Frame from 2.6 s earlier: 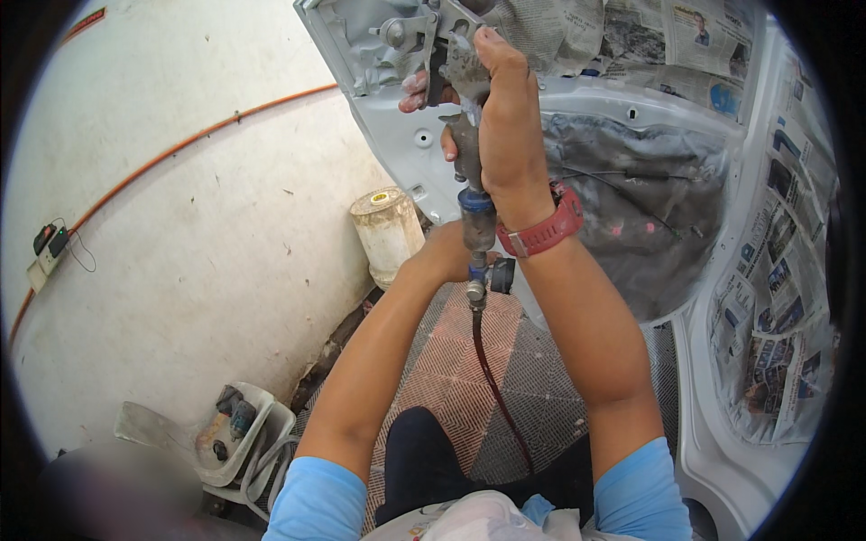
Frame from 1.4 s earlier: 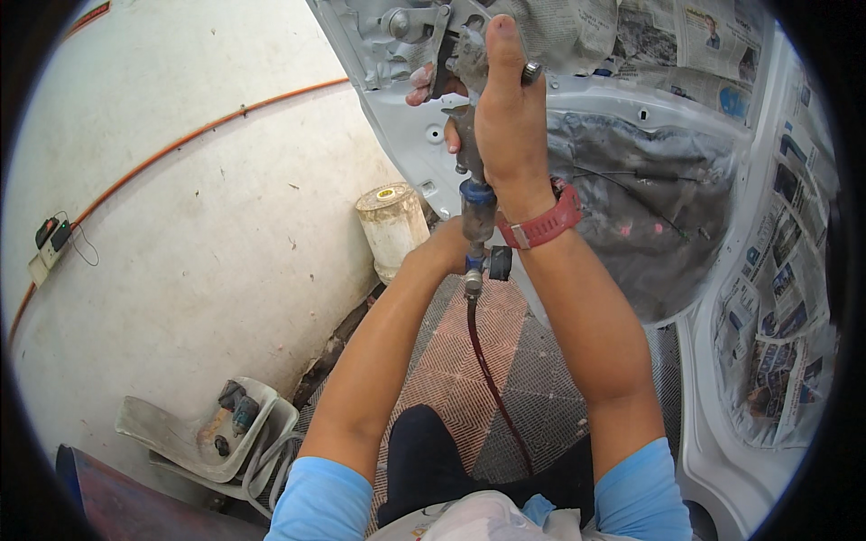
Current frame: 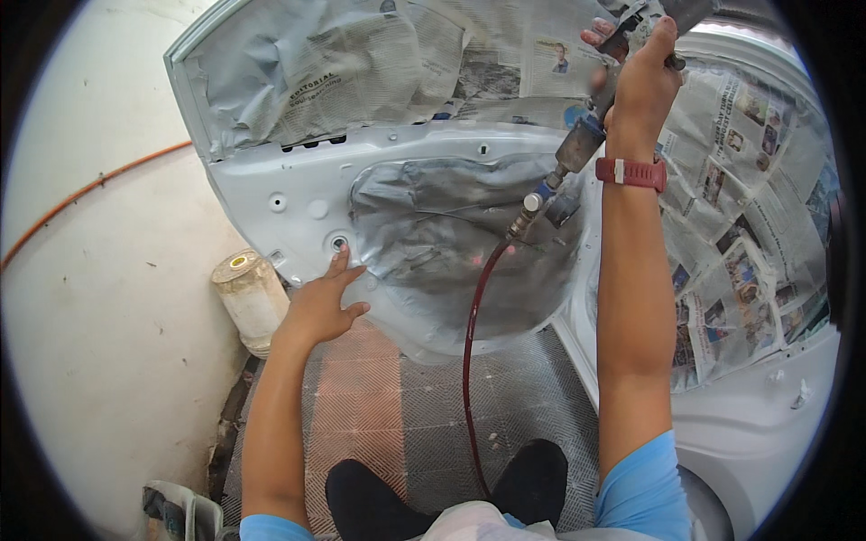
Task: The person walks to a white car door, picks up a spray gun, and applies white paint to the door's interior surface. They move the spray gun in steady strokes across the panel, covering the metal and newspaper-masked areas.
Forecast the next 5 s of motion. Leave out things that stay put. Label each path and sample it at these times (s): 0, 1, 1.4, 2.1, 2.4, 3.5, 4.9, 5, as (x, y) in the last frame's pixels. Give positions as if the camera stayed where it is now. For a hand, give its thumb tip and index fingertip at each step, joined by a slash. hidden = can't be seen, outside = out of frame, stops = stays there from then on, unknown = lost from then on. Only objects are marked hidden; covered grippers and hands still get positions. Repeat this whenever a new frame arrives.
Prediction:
metal spray gun with air hose: (628, 47) (517, 16) (590, 11) (526, 14) (504, 18) (650, 55) (656, 43) (638, 39)
white car door masked with newspaper: (406, 162) (392, 161) (390, 159) (388, 157) (389, 155) (408, 163) (414, 158) (415, 158)
left hand: (362, 309)/(359, 270) (382, 313)/(366, 286) (383, 320)/(366, 291) (382, 321)/(361, 299) (381, 320)/(359, 301) (378, 324)/(349, 304) (374, 318)/(345, 301) (373, 317)/(345, 301)
right hand: (666, 19)/(619, 17) outside/(501, 20) (586, 2)/(578, 28) outside/(515, 10) outside/(491, 23) (635, 49)/(635, 57) (647, 35)/(637, 46) (637, 20)/(625, 35)

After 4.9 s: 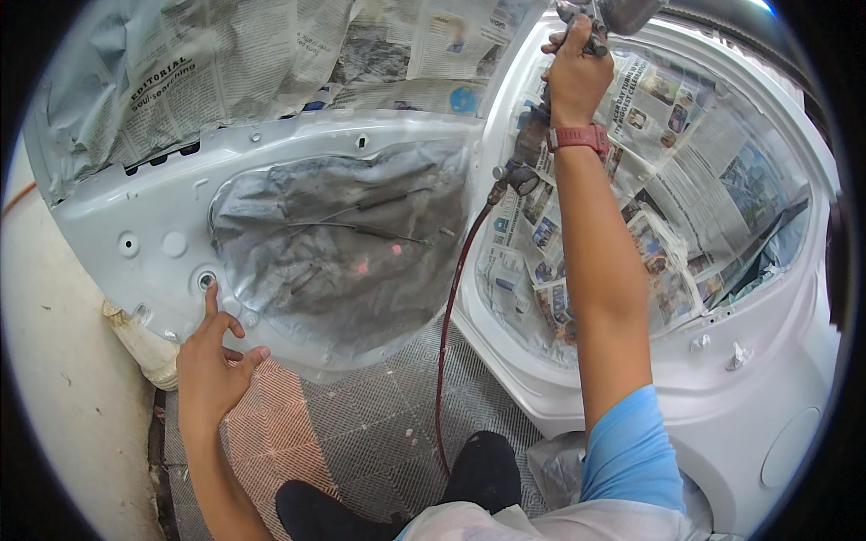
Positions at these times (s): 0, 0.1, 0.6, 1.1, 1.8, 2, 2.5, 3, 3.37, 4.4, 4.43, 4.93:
metal spray gun with air hose: (585, 27) (570, 21) (492, 7) (559, 18) (114, 138) (105, 170) (151, 236) (327, 165) (539, 133) (564, 97) (561, 100) (538, 152)
white car door masked with newspaper: (284, 156) (286, 155) (277, 147) (277, 151) (338, 147) (335, 154) (322, 155) (250, 176) (279, 159) (289, 168) (288, 169) (285, 175)
left hand: (264, 355)/(229, 343) (263, 354)/(228, 342) (254, 347)/(228, 335) (260, 346)/(236, 333) (255, 347)/(235, 331) (254, 348)/(235, 332) (255, 352)/(235, 333) (253, 345)/(231, 333) stops
right hand: (578, 18)/(560, 28) (577, 2)/(553, 15) outside (589, 8)/(529, 11) (119, 65)/(97, 165) (92, 77)/(80, 151) (139, 217)/(135, 252) (250, 137)/(291, 84) (557, 125)/(512, 140) (567, 85)/(555, 97) (561, 92)/(549, 106) (523, 146)/(518, 158)

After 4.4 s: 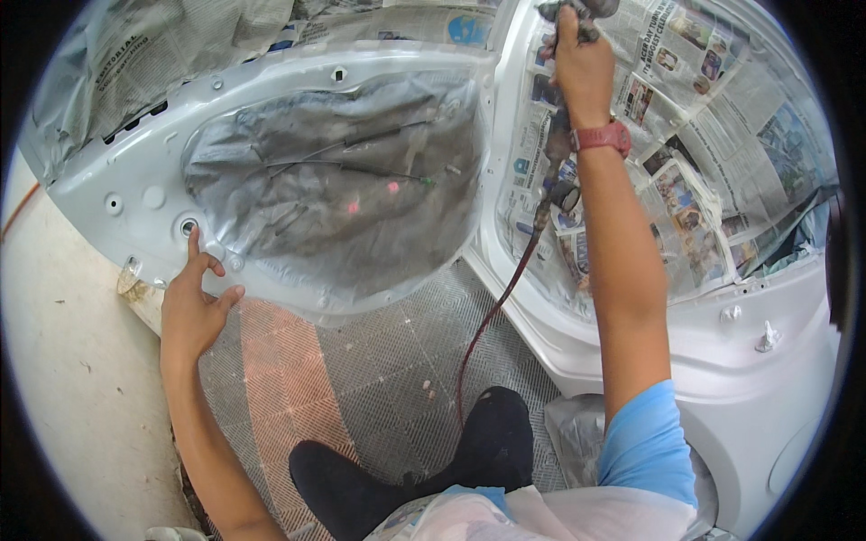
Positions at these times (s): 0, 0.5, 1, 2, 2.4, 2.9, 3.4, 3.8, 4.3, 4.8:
metal spray gun with air hose: (564, 19) (546, 79) (536, 114) (730, 49) hidden hidden hidden hidden outside hidden
white car door masked with newspaper: (277, 115) (273, 121) (268, 143) (253, 5) (204, 79) (175, 75) (144, 23) (122, 11) (159, 26) (219, 74)
left hand: (233, 295)/(208, 279) (234, 294)/(207, 281) (233, 295)/(211, 280) (406, 50)/(429, 63) (190, 284)/(212, 205) (175, 281)/(195, 227) (158, 252)/(172, 226) (120, 360)/(184, 355) (162, 365)/(204, 308) (183, 338)/(207, 272)
right hand: (562, 8)/(553, 27) (525, 71)/(524, 87) (554, 119)/(519, 140) unknown

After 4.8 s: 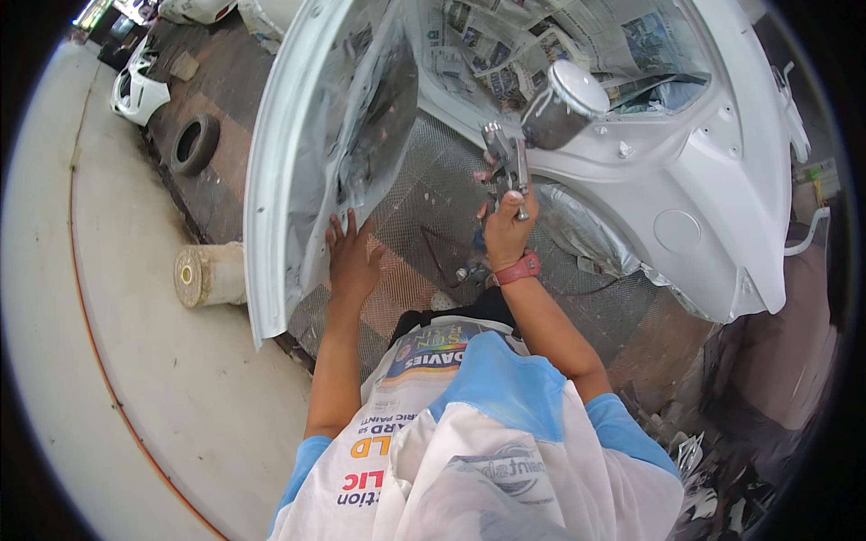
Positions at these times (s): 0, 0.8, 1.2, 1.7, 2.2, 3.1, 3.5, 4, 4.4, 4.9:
metal spray gun with air hose: (517, 156) outside outside outside outside outside outside (441, 18) (440, 41) (445, 42)
white car door masked with newspaper: (332, 149) (303, 116) (295, 110) (283, 109) (285, 110) (287, 111) (283, 120) (266, 138) (260, 132) (242, 135)
left hand: (380, 248)/(368, 219) (325, 266)/(307, 245) (326, 274)/(301, 256) (323, 276)/(297, 262) unknown
right hand: (516, 189)/(516, 143) outside outside outside outside outside outside (447, 20)/(437, 28) (447, 42)/(439, 49) (452, 45)/(442, 51)

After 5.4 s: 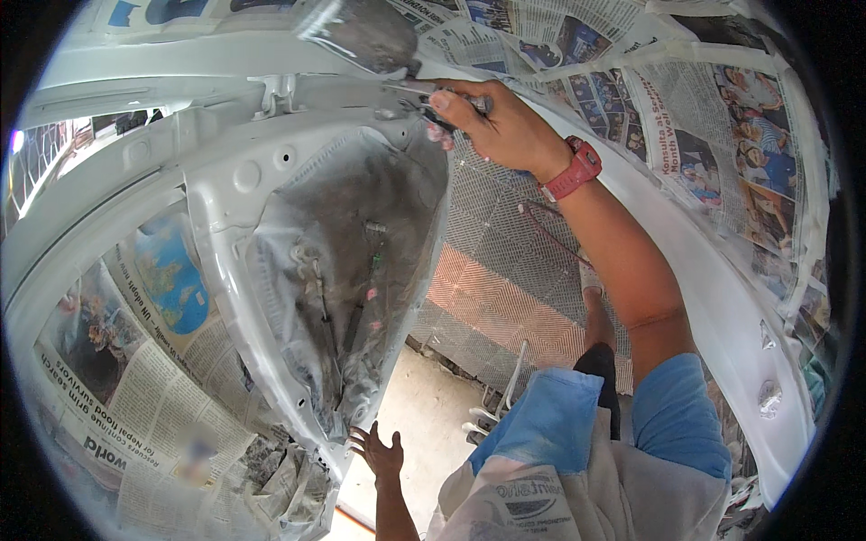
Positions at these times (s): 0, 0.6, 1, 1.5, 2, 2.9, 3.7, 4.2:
metal spray gun with air hose: (409, 84) (461, 105) (459, 105) (483, 118) (474, 118) (390, 123) (321, 114) (393, 101)
white car door masked with newspaper: (250, 311) (235, 311) (231, 311) (227, 307) (224, 307) (272, 296) (293, 298) (307, 298)
right hand: (431, 103)/(419, 107) (475, 119)/(467, 118) (476, 122)/(468, 122) (487, 144)/(484, 123) (473, 142)/(473, 115) (392, 142)/(393, 122) (324, 153)/(324, 92) (384, 143)/(397, 100)

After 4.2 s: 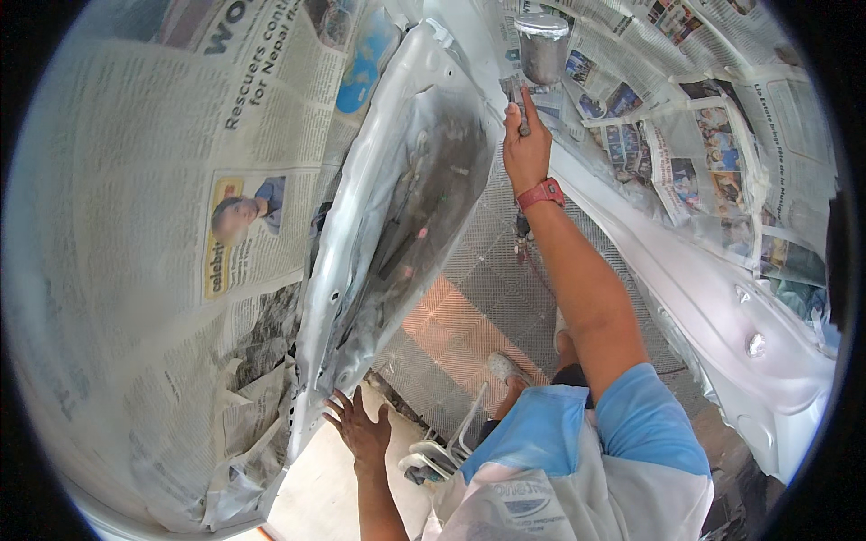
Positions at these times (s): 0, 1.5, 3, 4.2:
metal spray gun with air hose: (522, 84) hidden (537, 20) (526, 102)
white car door masked with newspaper: (325, 243) (358, 216) (345, 231) (328, 245)

